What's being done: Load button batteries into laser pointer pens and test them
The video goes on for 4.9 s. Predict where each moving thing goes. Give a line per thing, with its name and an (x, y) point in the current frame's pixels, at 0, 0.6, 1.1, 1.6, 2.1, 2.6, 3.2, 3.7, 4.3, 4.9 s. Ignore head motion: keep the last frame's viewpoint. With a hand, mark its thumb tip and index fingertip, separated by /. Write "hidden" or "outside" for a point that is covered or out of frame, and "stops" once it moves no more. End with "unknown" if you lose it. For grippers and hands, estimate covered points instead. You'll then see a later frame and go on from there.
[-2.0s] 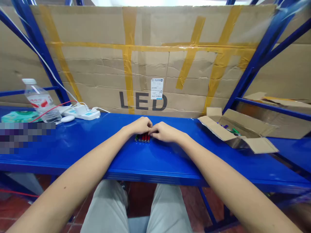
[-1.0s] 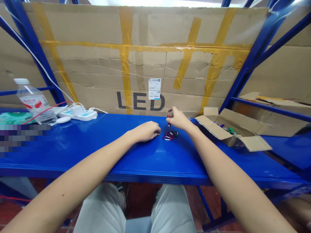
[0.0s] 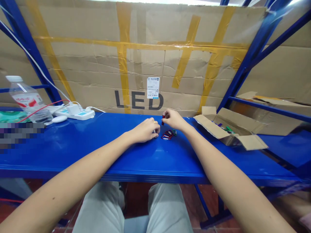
red laser pointer pen: (163, 120) (157, 117) (163, 117) (162, 117) (159, 118) (158, 118) (161, 118) (158, 120) stops
left hand: (157, 134)/(157, 135) (154, 119)/(155, 119) (155, 136)/(157, 136) (154, 135)/(155, 137) (155, 120)/(156, 121) (155, 119)/(158, 119) (151, 136)/(151, 140) (154, 118)/(154, 119) (149, 116)/(152, 117) (147, 119)/(148, 120)
right hand: (164, 120)/(162, 116) (155, 120)/(152, 119) (162, 119)/(160, 118) (162, 119)/(159, 119) (155, 121)/(154, 121) (155, 122)/(154, 121) (160, 121)/(157, 120) (156, 123)/(154, 124) (157, 121)/(154, 121) (158, 120)/(152, 119)

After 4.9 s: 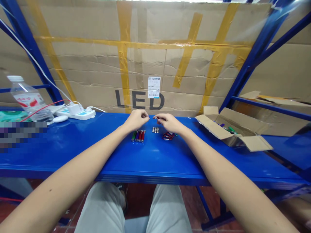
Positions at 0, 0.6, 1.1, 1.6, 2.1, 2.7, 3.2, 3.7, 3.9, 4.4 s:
left hand: (147, 119)/(148, 120) (151, 118)/(152, 119) (153, 118)/(153, 121) (154, 118)/(154, 119) (153, 118)/(153, 120) (154, 116)/(153, 118) (155, 118)/(154, 120) (154, 116)/(153, 118) (155, 117)/(153, 119) (157, 118)/(155, 120)
right hand: (159, 120)/(152, 119) (153, 120)/(150, 117) (155, 118)/(156, 120) (152, 123)/(156, 118) (155, 119)/(156, 124) (156, 118)/(159, 120) (154, 119)/(156, 121) (153, 120)/(157, 116) (156, 119)/(158, 117) (157, 120)/(160, 119)

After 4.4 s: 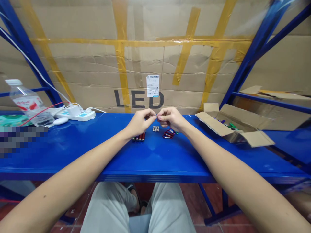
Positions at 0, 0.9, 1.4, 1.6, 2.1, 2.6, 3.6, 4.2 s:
red laser pointer pen: (159, 118) (163, 119) (155, 119) (156, 119) (149, 114) stops
red carabiner clip: (167, 136) (167, 136) (167, 136) (167, 136) (167, 136) (162, 133) (158, 114) (154, 115)
left hand: (157, 117)/(156, 119) (157, 116)/(160, 115) (159, 125)/(159, 113) (161, 127)/(160, 112) (155, 121)/(149, 106) (157, 121)/(150, 106) (153, 111)/(151, 111) (152, 115)/(152, 111)
right hand: (157, 119)/(161, 117) (159, 115)/(159, 115) (154, 112)/(156, 113) (154, 112)/(156, 113) (164, 134)/(164, 134) (163, 137)/(165, 137) (157, 117)/(152, 114) (154, 119)/(148, 114)

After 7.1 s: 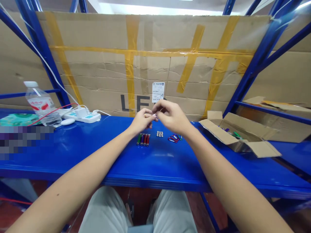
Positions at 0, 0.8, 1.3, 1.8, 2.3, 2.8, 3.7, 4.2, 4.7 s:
red laser pointer pen: (154, 116) (153, 120) (154, 124) stops
left hand: (157, 116)/(153, 114) (145, 103)/(152, 114) (139, 101)/(152, 109) (142, 106)/(152, 107) (140, 104)/(153, 109) (139, 105)/(154, 110) stops
right hand: (156, 119)/(152, 117) (155, 122)/(153, 124) (155, 124)/(152, 127) (155, 125)/(152, 127) (155, 126)/(157, 132) (155, 125)/(156, 129) (156, 126)/(154, 129) (155, 126)/(151, 127) (155, 124)/(152, 125)

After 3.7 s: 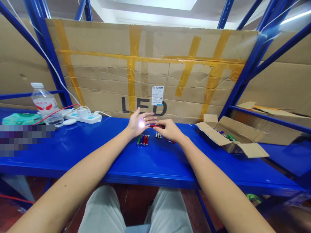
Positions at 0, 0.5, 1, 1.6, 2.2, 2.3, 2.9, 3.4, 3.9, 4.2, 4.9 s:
red laser pointer pen: (153, 126) (153, 125) (153, 124) (153, 124) (154, 125) (154, 125) (158, 126) (159, 131) (158, 131) (160, 131) (164, 132)
left hand: (140, 106)/(154, 113) (140, 107)/(154, 113) (140, 107)/(154, 113) (140, 106)/(154, 114) (142, 107)/(154, 115) (145, 109)/(154, 115) (154, 125)/(154, 125) (154, 130)/(154, 130) (149, 132)/(150, 133) (147, 135)/(148, 136) (158, 136)/(159, 138)
right hand: (155, 127)/(153, 130) (154, 127)/(151, 128) (155, 126)/(151, 126) (155, 126)/(152, 126) (155, 126)/(151, 125) (155, 125)/(152, 126) (161, 127)/(157, 126) (164, 131)/(160, 130) (159, 131)/(155, 132) (150, 138)/(146, 141) (169, 127)/(170, 126)

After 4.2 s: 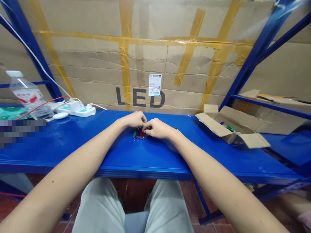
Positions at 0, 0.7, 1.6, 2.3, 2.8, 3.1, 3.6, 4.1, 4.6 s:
red laser pointer pen: (144, 133) hidden (165, 115) (163, 117) (160, 115) (160, 114) (163, 112) (163, 114) (161, 114)
left hand: (144, 127)/(145, 129) (156, 128)/(156, 130) (159, 132)/(160, 136) (158, 132)/(159, 135) (154, 112)/(155, 112) (156, 113)/(157, 114) (155, 127)/(157, 128) (157, 128)/(157, 129) (158, 117)/(161, 116)
right hand: (147, 131)/(142, 134) (166, 118)/(168, 118) (165, 119)/(163, 115) (164, 117)/(161, 113) (158, 116)/(159, 114) (155, 117)/(156, 114) (161, 116)/(162, 113) (160, 118)/(161, 115) (157, 120)/(158, 116)

